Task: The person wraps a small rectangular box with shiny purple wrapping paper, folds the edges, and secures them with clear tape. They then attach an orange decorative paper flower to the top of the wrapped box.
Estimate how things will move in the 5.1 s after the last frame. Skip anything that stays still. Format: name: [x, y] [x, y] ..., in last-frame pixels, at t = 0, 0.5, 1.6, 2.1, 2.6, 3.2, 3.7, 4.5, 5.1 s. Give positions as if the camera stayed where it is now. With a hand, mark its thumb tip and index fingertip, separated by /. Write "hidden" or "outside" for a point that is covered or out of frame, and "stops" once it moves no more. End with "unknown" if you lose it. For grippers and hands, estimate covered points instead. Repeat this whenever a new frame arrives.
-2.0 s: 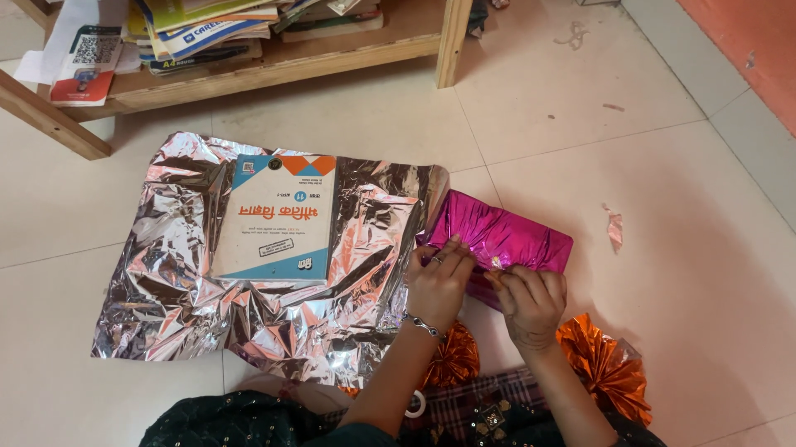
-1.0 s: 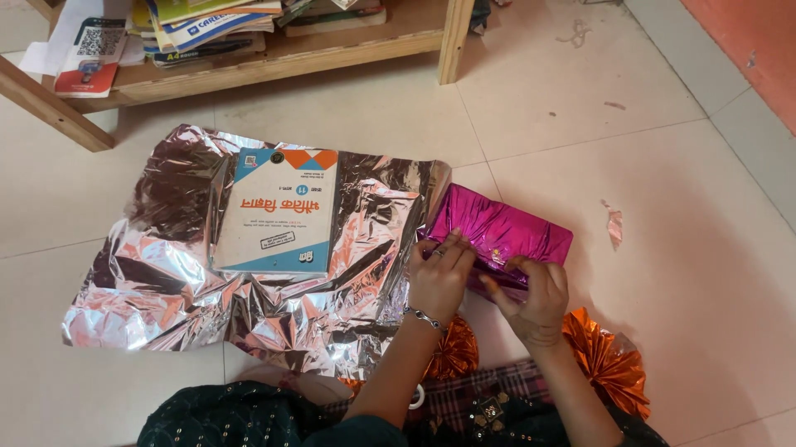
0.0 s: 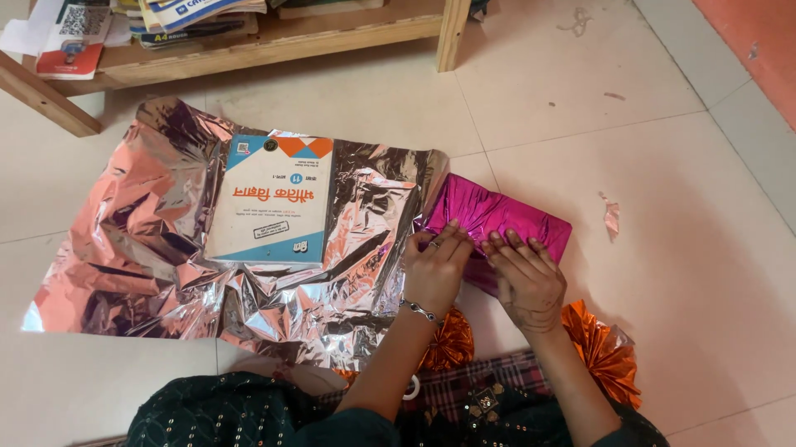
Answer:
small roll of clear tape: [409, 387] [409, 387] hidden hidden [421, 373] [425, 374] stops
left hand: [459, 247]/[468, 242] [454, 308]/[456, 281] [443, 383]/[446, 382] [447, 405]/[453, 376] [487, 375]/[494, 362] [485, 327]/[483, 320] [484, 250]/[483, 246] [483, 249]/[456, 215] [484, 259]/[470, 271]

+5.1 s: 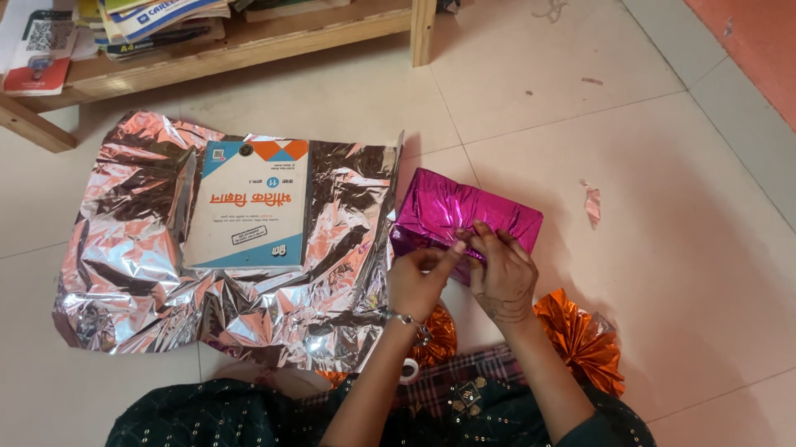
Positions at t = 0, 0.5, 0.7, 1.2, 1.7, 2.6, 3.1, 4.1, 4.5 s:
box wrapped in shiny purple paper: [468, 225] [470, 224] [470, 221] [471, 224] [467, 226] [471, 224] [471, 227] [480, 235] [473, 211]
left hand: [457, 252]/[445, 265] [454, 249]/[447, 253] [454, 246]/[446, 249] [446, 246]/[424, 249] [424, 244]/[408, 232] [439, 234]/[444, 227] [439, 236]/[444, 227] [428, 232]/[406, 216] [412, 237]/[398, 217]
right hand: [478, 251]/[479, 220] [475, 248]/[477, 226] [475, 254]/[477, 227] [479, 260]/[478, 228] [507, 260]/[529, 224] [455, 245]/[468, 232] [454, 265]/[479, 231] [524, 251]/[520, 248] [554, 282]/[547, 254]

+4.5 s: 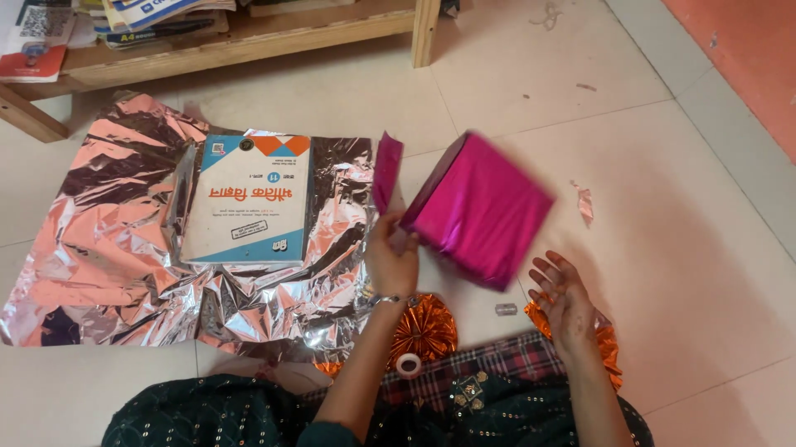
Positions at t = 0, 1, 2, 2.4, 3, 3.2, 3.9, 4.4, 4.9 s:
round orange foil flower with silver back: [420, 330] [420, 330] [428, 322] [437, 324] [438, 315] [443, 304] [456, 306] [513, 228] [472, 177]
small roll of clear tape: [408, 365] [408, 365] [408, 365] [395, 351] [381, 335] [389, 335] hidden hidden hidden
left hand: [416, 234]/[403, 213] [392, 344]/[399, 316] [334, 326]/[326, 300] [418, 366]/[419, 336] [394, 341]/[370, 314] [396, 334]/[372, 306] [400, 340]/[387, 303] [398, 337]/[380, 298] [403, 336]/[377, 296]
right hand: [556, 281]/[549, 253] [476, 318]/[478, 299] [437, 323]/[439, 308] [443, 325]/[442, 309] [441, 322]/[447, 309] [458, 316]/[455, 301] [472, 313]/[466, 305] [525, 246]/[529, 231] [476, 182]/[478, 179]

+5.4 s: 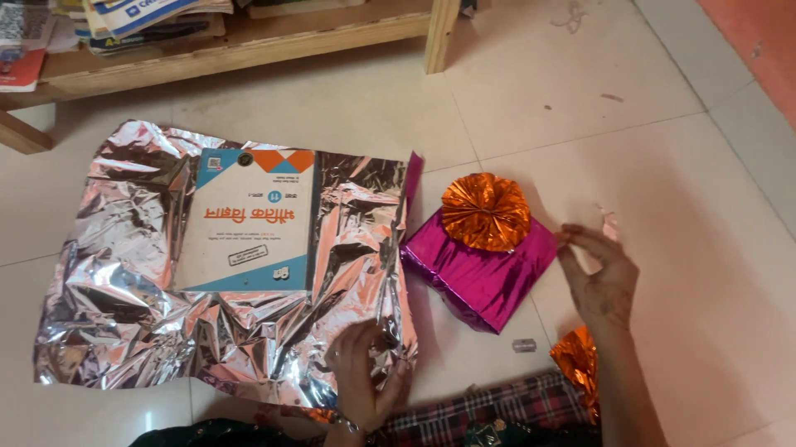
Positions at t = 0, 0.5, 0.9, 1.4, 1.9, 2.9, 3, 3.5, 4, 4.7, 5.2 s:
box wrapped in shiny purple paper: [481, 258] [483, 262] [483, 262] [479, 262] [479, 260] [479, 258] [478, 260] [492, 266] [513, 272] [493, 296] [490, 299]
round orange foil flower with silver back: [485, 214] [489, 214] [485, 219] [484, 218] [482, 212] [486, 212] [487, 213] [501, 220] [547, 258] [518, 287] [551, 302]
left hand: [405, 362]/[379, 325] [470, 269]/[440, 231] [466, 272]/[440, 236] [466, 274]/[440, 236] [466, 274]/[441, 237] [466, 269]/[443, 234] [465, 271]/[441, 234] [458, 275]/[422, 241] [473, 308]/[439, 270] [456, 314]/[425, 286] [357, 366]/[354, 353]
right hand: [558, 242]/[562, 230] [494, 217]/[498, 205] [485, 223]/[481, 200] [488, 213]/[483, 207] [479, 214]/[473, 191] [511, 208]/[509, 182] [523, 212]/[525, 184] [560, 261]/[558, 250] [571, 307]/[582, 273] [524, 298]/[533, 280] [565, 306]/[552, 292]

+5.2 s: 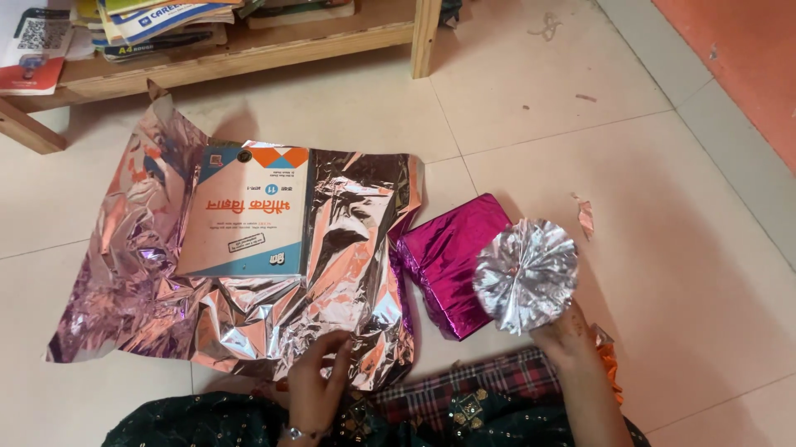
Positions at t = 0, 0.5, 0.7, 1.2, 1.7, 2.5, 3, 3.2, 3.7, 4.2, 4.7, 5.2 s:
round orange foil flower with silver back: [526, 276] [448, 332] [432, 338] [425, 342] [419, 350] [416, 348] [522, 302] [569, 294] [549, 285] [555, 284] [546, 283] [543, 283]
left hand: [349, 342]/[347, 332] [413, 382]/[411, 348] [426, 385]/[419, 342] [425, 383]/[417, 342] [391, 351]/[382, 338] [391, 357]/[384, 341] [357, 356]/[350, 347] [346, 392]/[347, 362] [334, 339]/[326, 307] [396, 395]/[401, 366] [382, 378]/[387, 361] [396, 377]/[395, 358]
right hand: [541, 281]/[530, 270] [470, 336]/[460, 331] [456, 347]/[447, 341] [449, 350]/[442, 342] [447, 350]/[440, 341] [447, 351]/[440, 338] [514, 314]/[519, 305] [547, 305]/[555, 295] [532, 299]/[538, 286] [540, 294]/[545, 282] [533, 298]/[528, 284] [566, 284]/[551, 280]

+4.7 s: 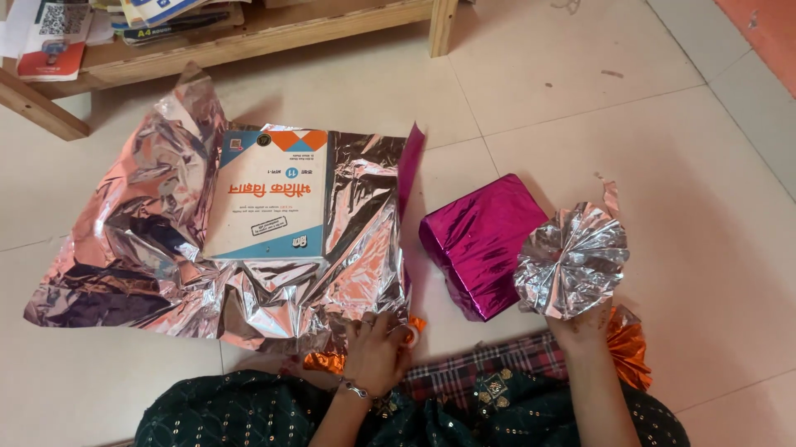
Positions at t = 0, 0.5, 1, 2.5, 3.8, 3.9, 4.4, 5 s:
round orange foil flower with silver back: [570, 261] [567, 260] [559, 261] [504, 266] stops
small roll of clear tape: [409, 337] [419, 331] [421, 328] [415, 332] [428, 335] [428, 335] [424, 339] [420, 344]
left hand: [401, 353]/[405, 337] [416, 351]/[416, 333] [424, 344]/[414, 332] [407, 324]/[411, 318] [430, 345]/[430, 320] [430, 346]/[431, 319] [432, 353]/[428, 320] [434, 348]/[432, 330]
right hand: [555, 276]/[550, 262] [591, 262]/[575, 258] [582, 262]/[567, 257] [534, 276]/[533, 274] [431, 337]/[429, 326] [431, 337]/[428, 329] [435, 329]/[431, 319] [457, 327]/[452, 316]

